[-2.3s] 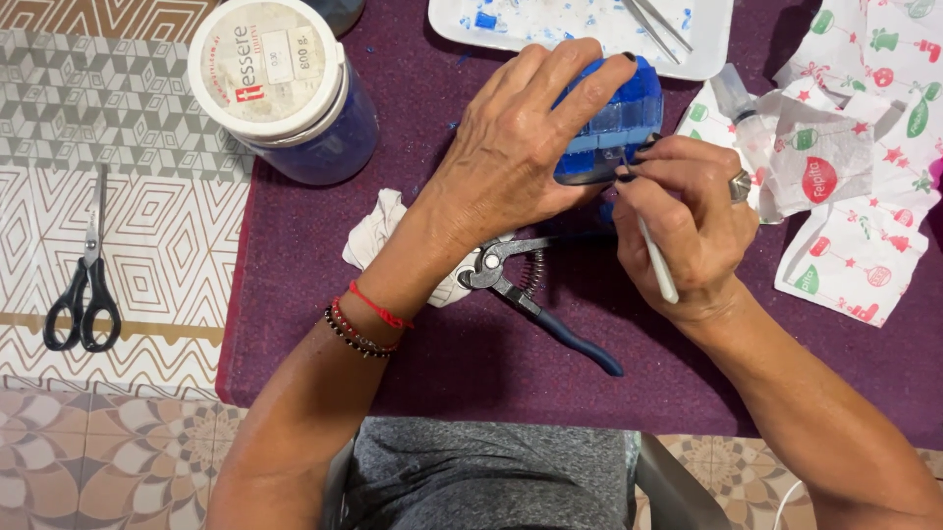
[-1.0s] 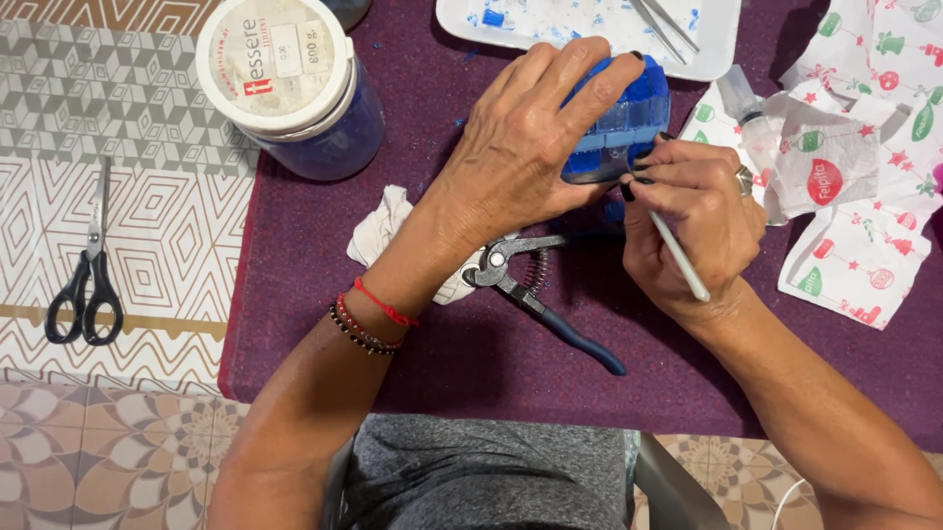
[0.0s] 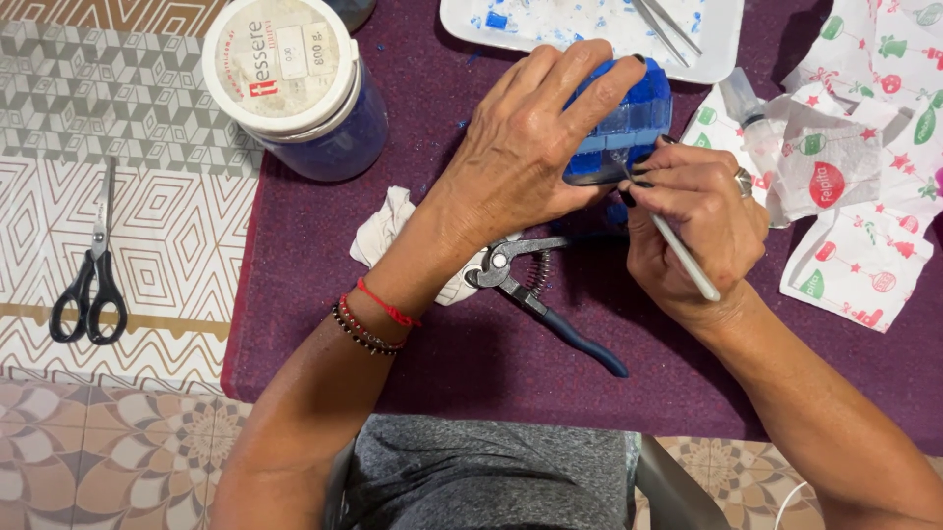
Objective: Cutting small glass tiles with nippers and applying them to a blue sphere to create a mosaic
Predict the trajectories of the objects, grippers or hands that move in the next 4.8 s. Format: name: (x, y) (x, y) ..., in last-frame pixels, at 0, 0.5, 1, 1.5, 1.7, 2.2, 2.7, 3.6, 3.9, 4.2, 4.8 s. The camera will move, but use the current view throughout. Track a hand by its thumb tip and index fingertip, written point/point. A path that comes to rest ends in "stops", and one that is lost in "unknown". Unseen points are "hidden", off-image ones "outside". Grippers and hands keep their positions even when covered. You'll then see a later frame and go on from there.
gray-handled craft knife: (670, 238) (692, 236) (673, 232) (676, 240) (666, 237) (661, 235) (661, 237) (673, 243) (666, 238) (664, 236) (678, 230)

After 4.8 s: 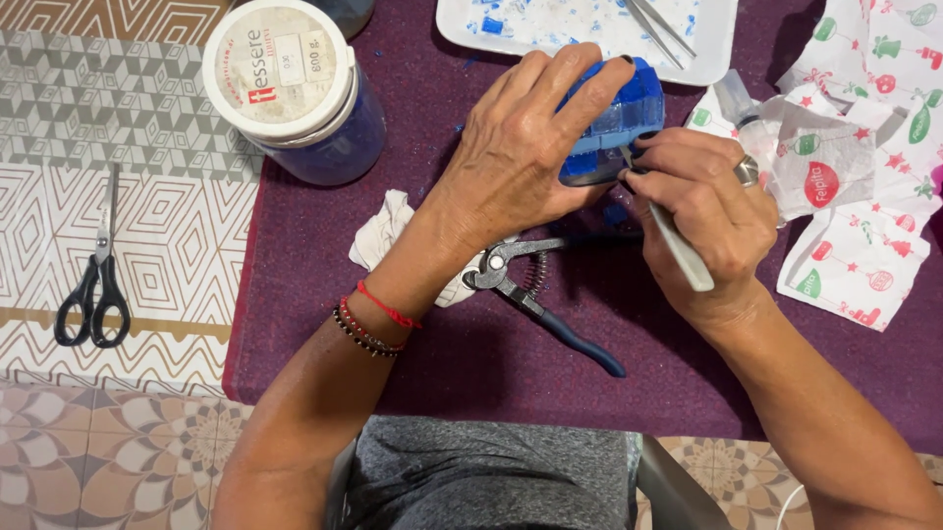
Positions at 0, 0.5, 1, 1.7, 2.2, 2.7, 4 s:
gray-handled craft knife: (669, 230) (672, 226) (650, 243) (660, 230) (671, 228) (662, 232) (714, 206)
left hand: (618, 154)/(626, 66) (621, 156)/(625, 64) (607, 164)/(622, 61) (616, 157)/(624, 63) (619, 157)/(625, 64) (614, 156)/(621, 60) (609, 136)/(604, 59)
right hand: (625, 178)/(637, 179) (621, 183)/(631, 177) (621, 197)/(623, 203) (639, 179)/(633, 191) (641, 169)/(634, 184) (632, 178)/(628, 196) (665, 149)/(697, 174)

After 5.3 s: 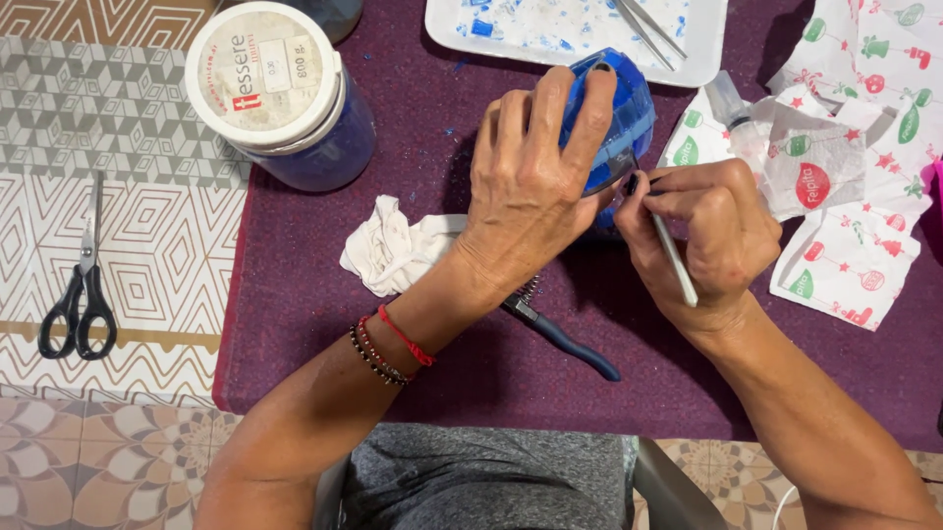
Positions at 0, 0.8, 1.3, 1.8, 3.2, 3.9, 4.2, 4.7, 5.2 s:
left hand: (615, 132)/(595, 72) (577, 131)/(596, 71) (593, 139)/(591, 73) (612, 154)/(592, 70) (550, 150)/(594, 76) (552, 147)/(597, 74) (549, 152)/(595, 75) (563, 160)/(596, 75) (603, 162)/(596, 75)
right hand: (644, 167)/(667, 208) (642, 165)/(665, 203) (637, 169)/(658, 205) (657, 174)/(667, 219) (627, 179)/(651, 199) (615, 190)/(647, 213) (610, 198)/(649, 213) (611, 189)/(649, 213) (612, 187)/(651, 214)

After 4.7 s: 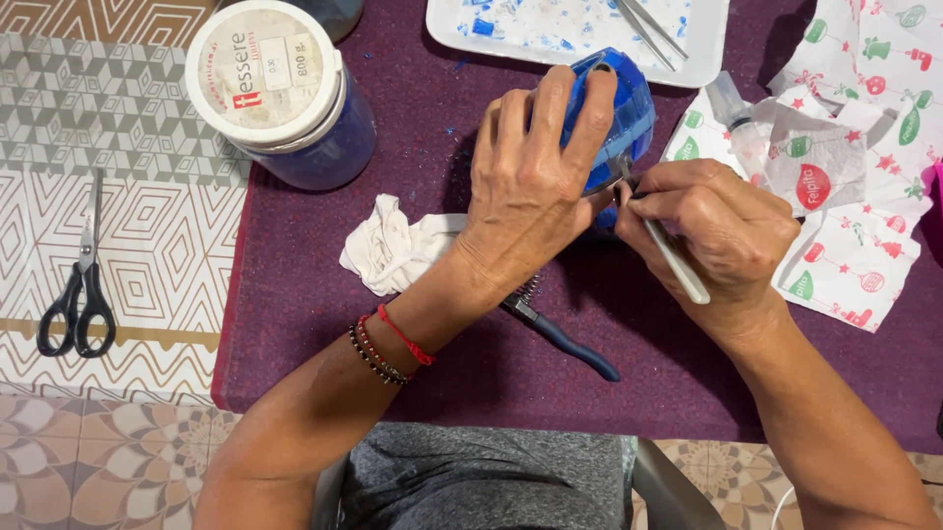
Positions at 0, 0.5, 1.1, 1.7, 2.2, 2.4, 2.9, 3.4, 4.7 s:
gray-handled craft knife: (665, 241) (665, 241) (675, 240) (689, 229) (684, 224) (685, 224) (681, 241) (665, 242) (660, 242)
left hand: (563, 159)/(597, 74) (604, 161)/(597, 74) (621, 160)/(596, 71) (613, 166)/(598, 71) (569, 155)/(598, 74) (575, 157)/(597, 76) (612, 166)/(594, 72) (608, 149)/(598, 76) (599, 167)/(595, 74)
right hand: (611, 189)/(650, 213) (612, 187)/(651, 214) (632, 181)/(661, 208) (648, 177)/(670, 197) (646, 164)/(667, 191) (650, 170)/(671, 192) (643, 168)/(672, 205) (642, 165)/(668, 204) (629, 175)/(656, 205)

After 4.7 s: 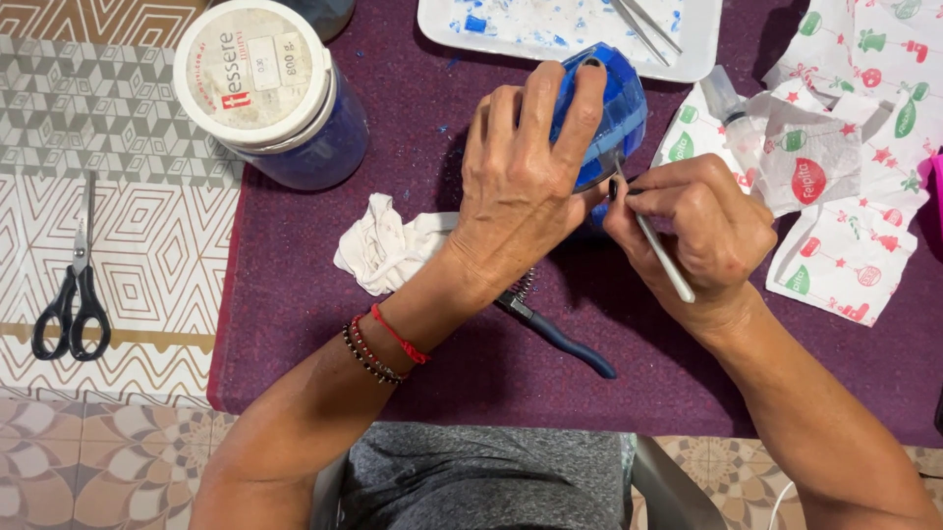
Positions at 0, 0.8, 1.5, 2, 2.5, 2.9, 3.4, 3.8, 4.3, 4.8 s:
gray-handled craft knife: (654, 238) (655, 236) (669, 230) (664, 232) (664, 237) (669, 244) (722, 205) (679, 229) (647, 237) (656, 234)
left hand: (593, 163)/(586, 70) (603, 164)/(584, 67) (599, 150)/(596, 63) (588, 155)/(602, 67) (586, 146)/(606, 68) (565, 163)/(605, 67) (620, 154)/(610, 64) (625, 164)/(606, 65) (605, 158)/(613, 68) (610, 161)/(609, 69)
right hand: (622, 171)/(650, 201) (613, 178)/(646, 204) (628, 168)/(655, 199) (609, 174)/(644, 205) (607, 179)/(643, 212) (625, 183)/(651, 214) (670, 164)/(668, 166) (627, 195)/(636, 183) (625, 186)/(621, 196) (617, 184)/(614, 191)

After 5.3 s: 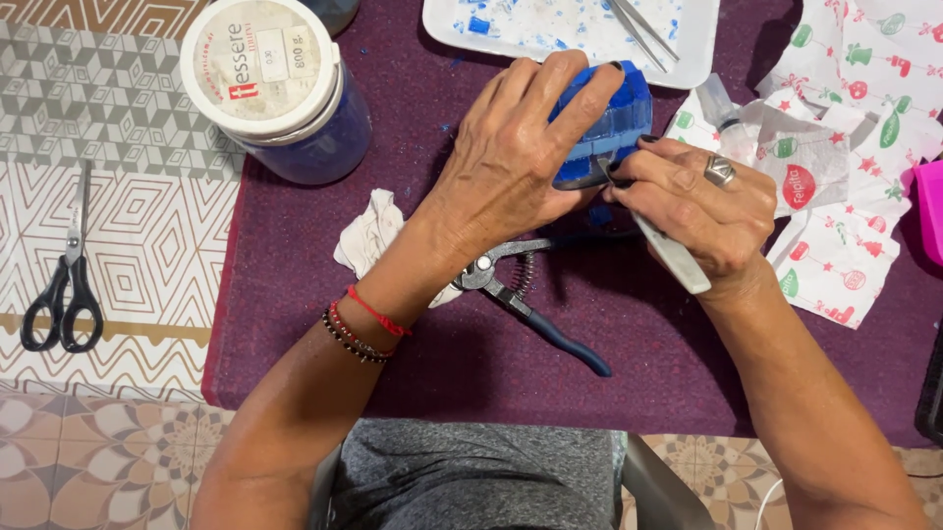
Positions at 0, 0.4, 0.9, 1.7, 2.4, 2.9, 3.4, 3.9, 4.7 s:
gray-handled craft knife: (657, 231) (659, 230) (662, 229) (665, 226) (662, 228) (662, 225) (670, 223) (669, 219) (680, 199)
right hand: (620, 196)/(613, 192) (623, 190)/(615, 195) (624, 179)/(615, 192) (624, 188)/(623, 186) (620, 189)/(622, 188) (617, 184)/(618, 189) (624, 189)/(625, 183) (619, 186)/(617, 190) (631, 170)/(634, 170)

